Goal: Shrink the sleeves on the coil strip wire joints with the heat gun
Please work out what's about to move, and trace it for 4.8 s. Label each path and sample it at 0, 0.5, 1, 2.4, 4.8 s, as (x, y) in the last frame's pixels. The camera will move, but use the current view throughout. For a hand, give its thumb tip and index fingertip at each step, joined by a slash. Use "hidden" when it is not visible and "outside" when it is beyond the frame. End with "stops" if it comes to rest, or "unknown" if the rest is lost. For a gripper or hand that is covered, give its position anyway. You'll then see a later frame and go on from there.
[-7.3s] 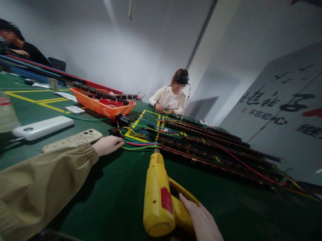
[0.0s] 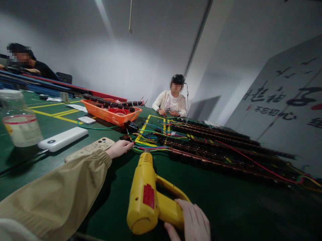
yellow heat gun: hidden (131, 195) (126, 195) (156, 190) hidden

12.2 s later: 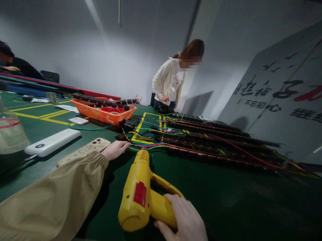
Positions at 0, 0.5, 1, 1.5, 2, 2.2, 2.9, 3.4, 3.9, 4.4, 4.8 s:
yellow heat gun: (139, 193) (160, 182) (163, 182) (157, 185) (134, 195) (125, 200) (131, 200) (132, 190) stops
left hand: (131, 143)/(127, 151) (131, 145)/(127, 151) (132, 146)/(128, 151) (132, 144)/(128, 151) (132, 142)/(128, 150) (132, 144)/(127, 151) (132, 146)/(131, 145) (134, 147)/(135, 146) (136, 144)/(135, 144) stops
right hand: (158, 219)/(164, 199) (177, 209)/(182, 195) (180, 210)/(185, 196) (174, 214)/(179, 197) (152, 222)/(160, 200) (144, 227)/(153, 202) (149, 226)/(159, 204) (150, 213)/(157, 199) (154, 213)/(156, 196) stops

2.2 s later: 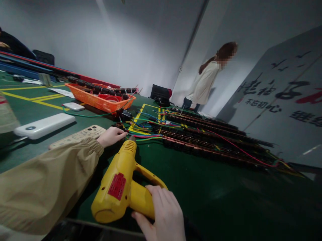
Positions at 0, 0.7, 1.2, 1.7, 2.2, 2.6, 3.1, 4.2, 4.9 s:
long black coil strip with colored wires: (208, 151) (208, 152) (206, 151) (204, 150) stops
yellow heat gun: (118, 185) (124, 186) (125, 177) (127, 176) stops
left hand: (129, 133)/(123, 140) (129, 135)/(128, 135) (131, 136)/(132, 136) (133, 134)/(132, 134) (131, 135)/(134, 134) (133, 134)/(132, 133) (134, 136)/(136, 132) (132, 135)/(135, 135) (134, 134)/(133, 137)
right hand: (135, 211)/(146, 189) (140, 211)/(151, 192) (142, 199)/(149, 186) (146, 199)/(149, 184) (146, 199)/(150, 184) (145, 199)/(150, 183) (146, 198)/(149, 181) (145, 199)/(149, 181) (137, 199)/(146, 187)

